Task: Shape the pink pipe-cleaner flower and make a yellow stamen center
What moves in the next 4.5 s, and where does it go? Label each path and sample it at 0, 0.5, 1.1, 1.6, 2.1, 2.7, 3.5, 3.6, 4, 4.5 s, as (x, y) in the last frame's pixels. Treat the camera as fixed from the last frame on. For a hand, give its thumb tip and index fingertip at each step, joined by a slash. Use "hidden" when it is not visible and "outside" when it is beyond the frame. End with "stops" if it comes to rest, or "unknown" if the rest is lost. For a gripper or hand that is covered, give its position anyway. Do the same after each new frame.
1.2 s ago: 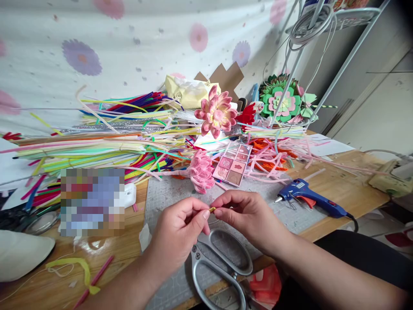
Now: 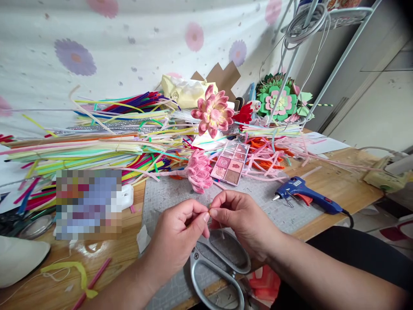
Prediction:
blue hot glue gun: (303, 191) (303, 191) (340, 180) (273, 218) (268, 221) (267, 222) (284, 209) (297, 193) (288, 187) (293, 193)
yellow pipe cleaner: (208, 212) (206, 206) (205, 206) (205, 206) (204, 207) (206, 208) (204, 208) (203, 207) (206, 209) (218, 226)
left hand: (208, 213)/(209, 224) (206, 205)/(204, 216) (208, 205)/(206, 213) (204, 206)/(207, 209) (203, 206)/(207, 211) (202, 208)/(206, 212) (203, 205)/(206, 211) (203, 205)/(205, 211) (206, 208)/(207, 215) (215, 220)/(218, 229)
right hand: (206, 211)/(213, 213) (315, 189)/(313, 190) (327, 195)/(328, 190) (259, 235)/(262, 234) (254, 229)/(264, 239) (256, 227)/(265, 240) (270, 224)/(277, 225) (284, 208)/(285, 209) (289, 190)/(302, 200) (217, 237)/(222, 226)

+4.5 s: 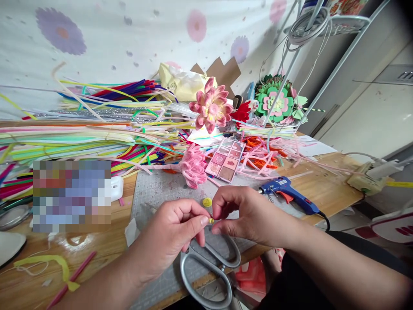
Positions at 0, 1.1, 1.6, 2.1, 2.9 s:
left hand: (208, 214)/(210, 224) (209, 217)/(211, 223) (210, 221)/(213, 228) (210, 219)/(212, 225) (212, 226)/(214, 233)
right hand: (209, 232)/(215, 221) (213, 222)/(217, 220) (208, 234)/(219, 224) (207, 223)/(212, 220) (207, 246)/(220, 225)

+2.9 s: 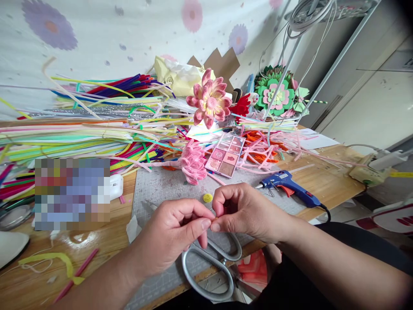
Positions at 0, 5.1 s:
yellow pipe cleaner: (212, 223) (153, 180)
left hand: (212, 221)/(214, 228) (175, 177)/(166, 176)

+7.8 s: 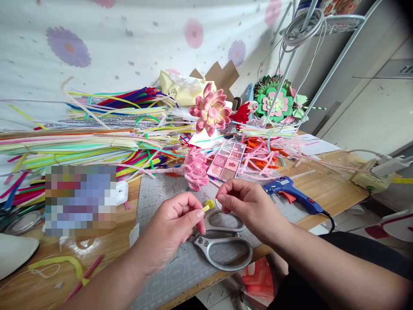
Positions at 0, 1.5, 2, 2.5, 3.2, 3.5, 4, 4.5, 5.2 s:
blue hot glue gun: (290, 190) (283, 192) (270, 199) (256, 206) (257, 214) (258, 215) (258, 216) (292, 181) (293, 188)
yellow pipe cleaner: (205, 209) (200, 199) (198, 203) (192, 196) (197, 200) stops
left hand: (206, 209)/(202, 218) (200, 199)/(199, 205) (198, 202)/(197, 208) (193, 197)/(194, 202) (195, 201)/(197, 204) (195, 202)/(197, 205) (195, 203)/(198, 204) (200, 201)/(200, 203) (200, 199)/(199, 206)
right hand: (216, 199)/(220, 204) (277, 218)/(280, 214) unknown

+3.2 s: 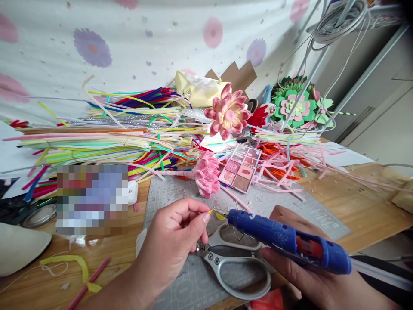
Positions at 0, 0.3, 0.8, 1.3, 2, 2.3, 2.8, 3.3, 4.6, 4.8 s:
blue hot glue gun: (287, 240) (287, 241) (287, 242) (322, 198) (322, 206) stops
thin white stamen thread: hidden hidden hidden (238, 213) (238, 213) (238, 213) (243, 210) (236, 207) (224, 212) (218, 214)
left hand: (208, 213)/(210, 216) (208, 214)/(210, 216) (208, 214)/(211, 216) (215, 213)/(213, 215) (215, 211)/(213, 219) (211, 207)/(209, 216) (209, 203)/(208, 211) (208, 203)/(207, 211) (211, 207)/(209, 216) (212, 208)/(210, 216)
right hand: (263, 244)/(276, 258) (263, 244)/(275, 259) (263, 243)/(273, 258) (307, 209)/(315, 214) (258, 215)/(247, 216) (245, 207)/(241, 212) (238, 205)/(241, 201) (232, 203)/(232, 198) (221, 214)/(228, 225) (212, 223)/(219, 232)

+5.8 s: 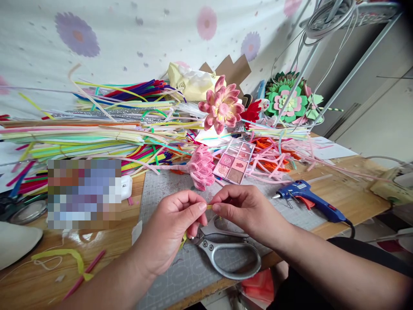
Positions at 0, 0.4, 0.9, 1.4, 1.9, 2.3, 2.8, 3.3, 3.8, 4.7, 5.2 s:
left hand: (209, 203)/(208, 211) (213, 208)/(210, 216) (212, 208)/(209, 218) (212, 211)/(211, 215) (207, 207)/(207, 218) (207, 202)/(206, 213) (209, 204)/(210, 216) (212, 208)/(211, 216) stops
right hand: (208, 207)/(212, 212) (208, 205)/(217, 213) (212, 209)/(215, 209) (216, 208)/(218, 213) (216, 214)/(209, 215) (220, 212)/(209, 209) (210, 207)/(209, 212) (218, 203)/(215, 208) (216, 205)/(218, 210) (212, 208)/(218, 211) (211, 213)/(215, 212)

